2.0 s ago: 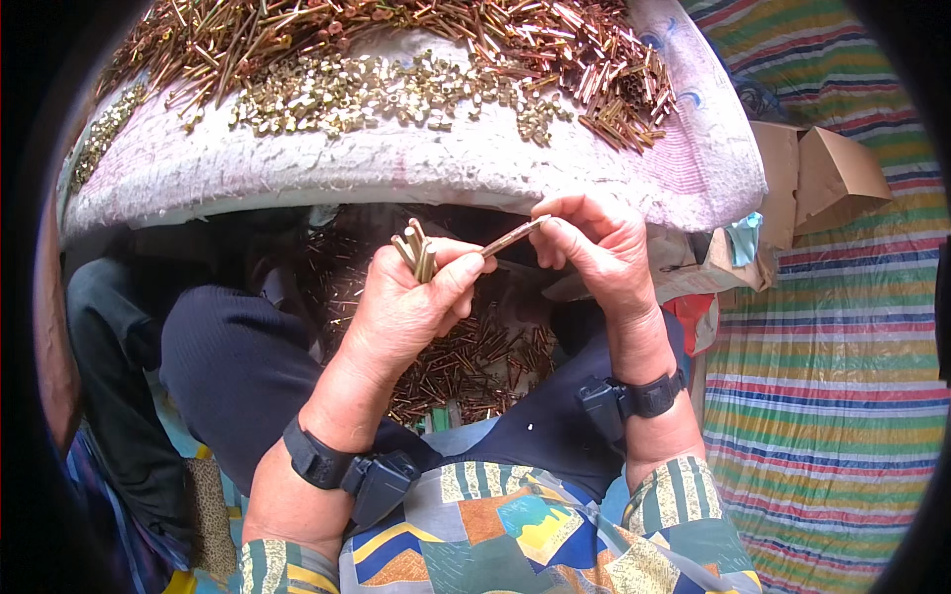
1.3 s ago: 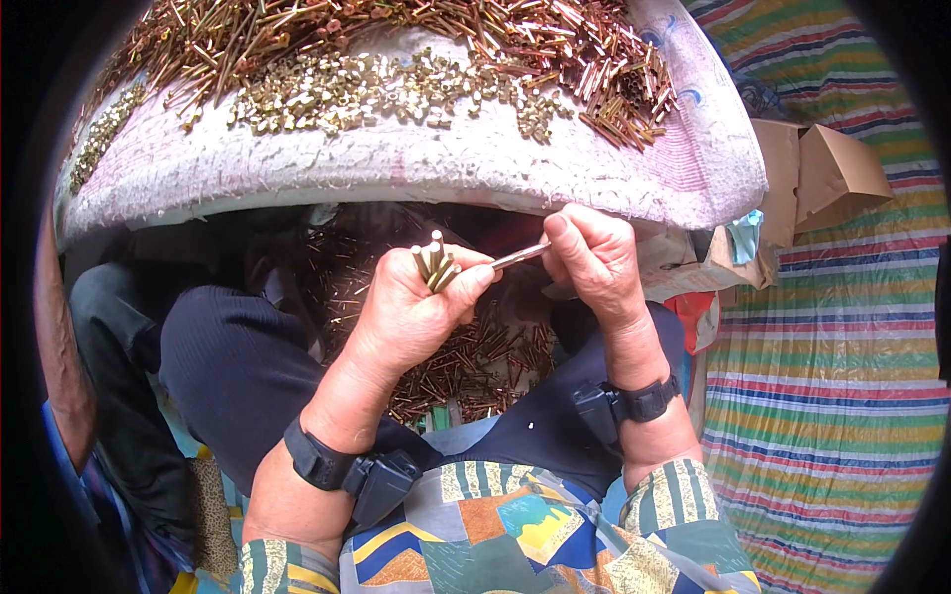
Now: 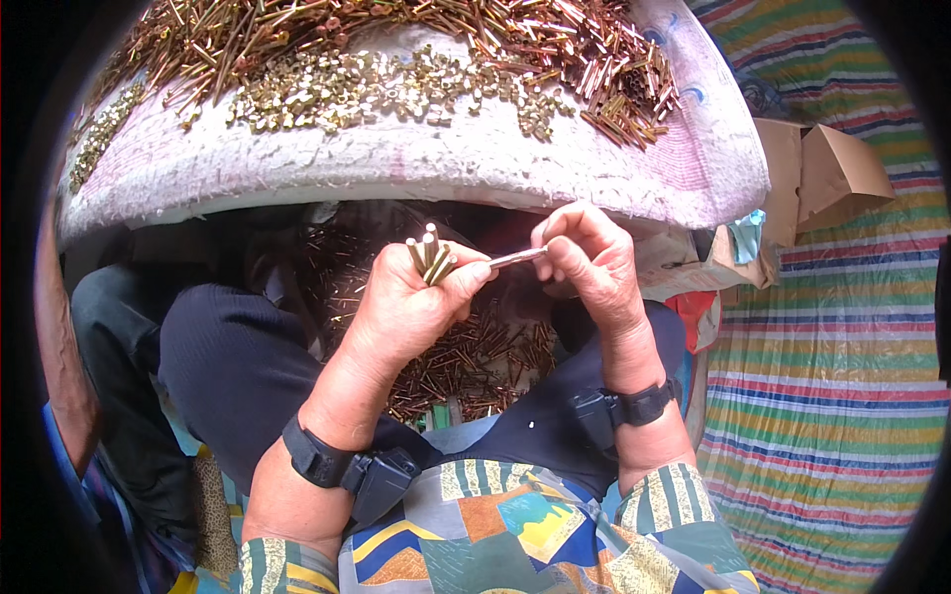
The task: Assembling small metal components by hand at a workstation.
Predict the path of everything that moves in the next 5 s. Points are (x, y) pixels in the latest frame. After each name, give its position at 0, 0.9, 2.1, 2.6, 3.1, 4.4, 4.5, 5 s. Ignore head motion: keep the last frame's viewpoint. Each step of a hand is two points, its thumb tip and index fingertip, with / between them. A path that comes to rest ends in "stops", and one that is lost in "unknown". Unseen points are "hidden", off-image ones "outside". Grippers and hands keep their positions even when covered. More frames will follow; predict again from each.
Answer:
bunch of brass bolts: (429, 255) (456, 263) (481, 291) (433, 245) (418, 223) (433, 221) (408, 215) (328, 150)
brass bolt: hidden hidden hidden (509, 248) (490, 205) (503, 214) (483, 201) (447, 116)
left hand: (486, 272)/(491, 278) (486, 288)/(485, 296) (482, 319)/(488, 310) (491, 261)/(495, 290) (474, 232)/(484, 258) (478, 238)/(486, 255) (463, 231)/(474, 246) (413, 151)/(431, 177)
right hand: (558, 211)/(555, 249) (506, 267)/(517, 247) (480, 300)/(475, 273) (529, 237)/(531, 223) outside unknown

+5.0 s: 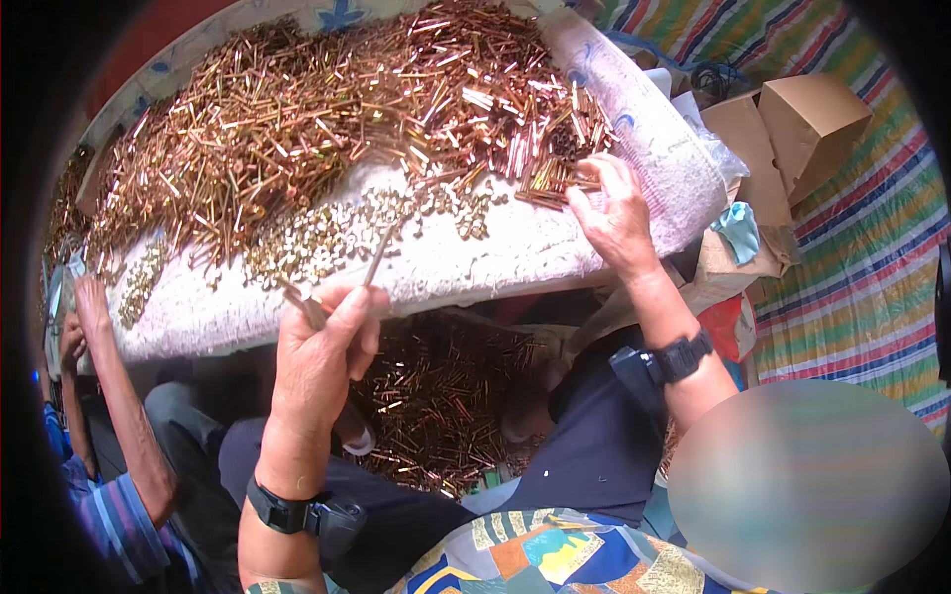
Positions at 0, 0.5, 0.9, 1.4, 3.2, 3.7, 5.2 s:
bunch of brass bolts: (305, 306) (334, 328) (379, 334) (378, 333) (345, 330) (365, 340) (415, 343)
brass bolt: (377, 257) (400, 292) (443, 306) (446, 308) (410, 314) (422, 331) hidden
copper-colored metal sleeve: hidden (527, 224) (528, 226) (536, 207) (432, 294) (451, 314) hidden
left hand: (360, 292)/(382, 305) (380, 319)/(400, 332) (425, 330)/(437, 343) (427, 331)/(438, 341) (399, 322)/(414, 329) (415, 336)/(424, 342) (433, 351)/(437, 354)
right hand: (574, 193)/(583, 169) (533, 211)/(537, 180) (560, 217)/(565, 213) (535, 201)/(538, 187) (451, 277)/(440, 264) (461, 294)/(481, 300) (557, 220)/(562, 211)

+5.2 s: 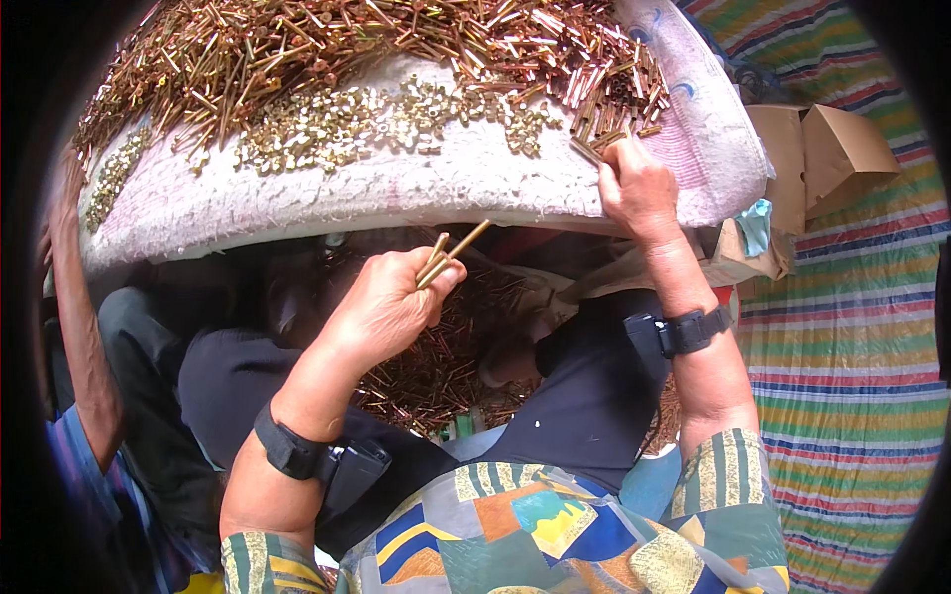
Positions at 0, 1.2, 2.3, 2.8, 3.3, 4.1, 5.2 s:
bunch of brass bolts: (434, 264) (422, 261) (382, 229) (377, 224) (379, 217) (401, 236) (435, 257)
brass bolt: (467, 241) (457, 243) (438, 236) (432, 232) (436, 227) (452, 247) hidden
copper-colored metal sleeve: (588, 153) (513, 224) (460, 229) (454, 224) (459, 218) (472, 241) hidden
left hand: (456, 276)/(457, 281) (428, 264)/(427, 261) (427, 226)/(438, 263) (419, 216)/(433, 257) (421, 210)/(439, 253) (438, 236)/(448, 270) (454, 266)/(445, 272)
right hand: (602, 166)/(610, 159) (555, 215)/(547, 205) (547, 143)/(549, 134) (544, 150)/(549, 146) (515, 200)/(501, 180) (508, 207)/(507, 240) (630, 187)/(632, 193)

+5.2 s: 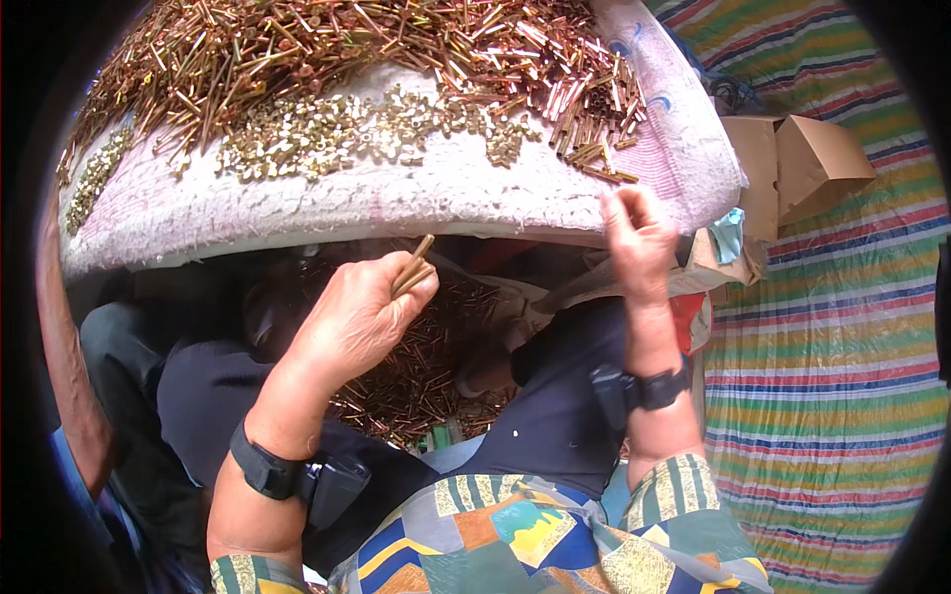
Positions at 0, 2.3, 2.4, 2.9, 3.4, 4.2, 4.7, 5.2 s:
bunch of brass bolts: (413, 269) (404, 223) (409, 223) (409, 229) (411, 233) (416, 238) (424, 246) (437, 251)
brass bolt with sleeve: hidden (431, 244) (432, 245) (434, 252) (438, 255) (441, 258) (439, 271) hidden
small brass nut: hidden (468, 226) (463, 234) hidden hidden (456, 256) hidden hidden
left hand: (433, 278)/(423, 285) (404, 250)/(410, 276) (403, 250)/(409, 276) (406, 251)/(405, 276) (413, 252)/(410, 273) (413, 259)/(408, 278) (414, 265)/(417, 282) (448, 263)/(440, 259)
right hand: (605, 198)/(607, 204) (482, 224)/(474, 211) (466, 240)/(457, 225) (447, 243)/(455, 248) (451, 245)/(461, 269) (443, 251)/(453, 276) (451, 256)/(461, 299) (620, 169)/(617, 160)

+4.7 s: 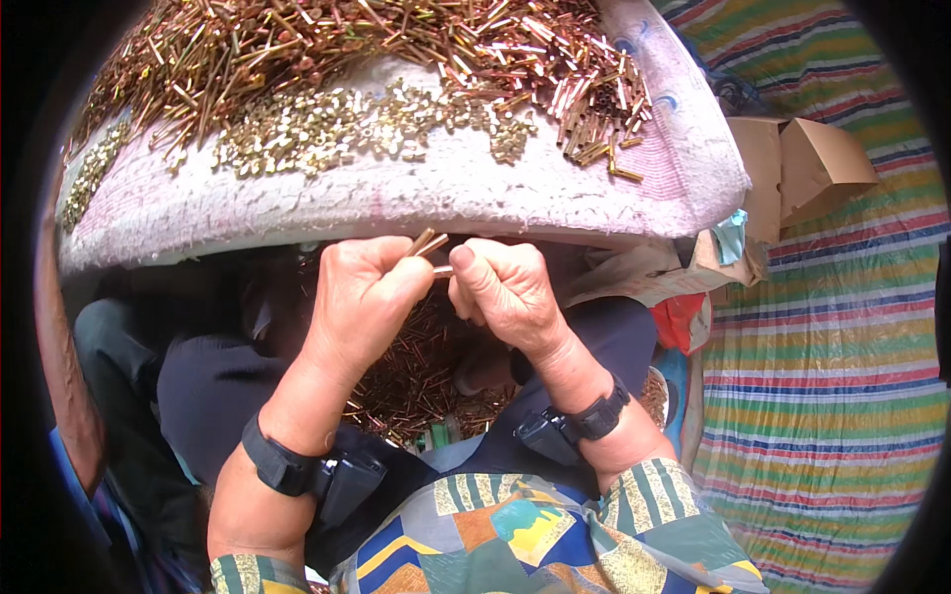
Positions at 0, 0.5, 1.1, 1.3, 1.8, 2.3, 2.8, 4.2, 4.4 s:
bunch of brass bolts: (428, 244) (440, 250) (453, 243) (446, 244) hidden hidden hidden hidden hidden
copper-colored metal sleeve: (627, 175) (620, 171) (513, 206) (489, 205) (486, 220) (444, 247) (448, 231) hidden hidden
brass bolt: hidden hidden hidden hidden (416, 233) (409, 223) (395, 227) (422, 237) (425, 245)
left hand: (417, 263)/(420, 281) (452, 262)/(443, 257) (460, 255)/(458, 257) (454, 256)/(446, 262) (439, 245)/(459, 240) (430, 234)/(448, 241) (438, 224)/(423, 268) (445, 239)/(440, 261) (454, 247)/(438, 268)
right hand: (456, 255)/(465, 299) (626, 169)/(624, 160) (525, 198)/(540, 156) (505, 200)/(519, 158) (532, 196)/(526, 186) (459, 249)/(464, 252) (534, 113)/(542, 116) (477, 241)/(475, 241) (475, 247)/(480, 260)

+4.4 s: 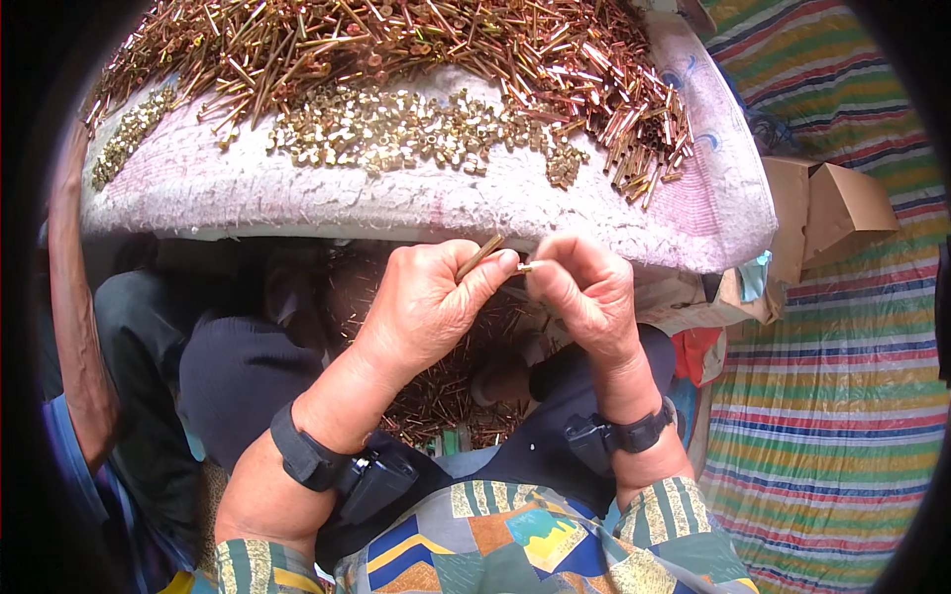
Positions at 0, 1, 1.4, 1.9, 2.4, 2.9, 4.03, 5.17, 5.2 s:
small brass nut: (525, 267) (524, 276) (534, 317) hidden hidden hidden hidden hidden hidden
brass bolt: (478, 257) (474, 262) (492, 293) (500, 281) (502, 284) (498, 298) (502, 244) (509, 265) (511, 267)
copper-colored metal sleeve: hidden hidden (678, 178) (666, 189) (555, 274) (539, 281) hidden hidden hidden
small brass nut: hidden hidden hidden hidden hidden hidden (581, 157) (521, 264) (523, 264)
left hand: (508, 263)/(488, 280) (502, 270)/(475, 288) (516, 298)/(485, 308) (512, 282)/(492, 283) (507, 288)/(485, 288) (495, 302)/(469, 303) (495, 243)/(499, 269) (508, 267)/(504, 281) (507, 267)/(503, 281)
right hand: (527, 265)/(529, 277) (522, 270)/(525, 279) (525, 273)/(540, 296) (673, 200)/(672, 192) (593, 269)/(584, 264) (572, 260)/(557, 267) (589, 154)/(588, 152) (526, 264)/(520, 259) (526, 265)/(520, 261)

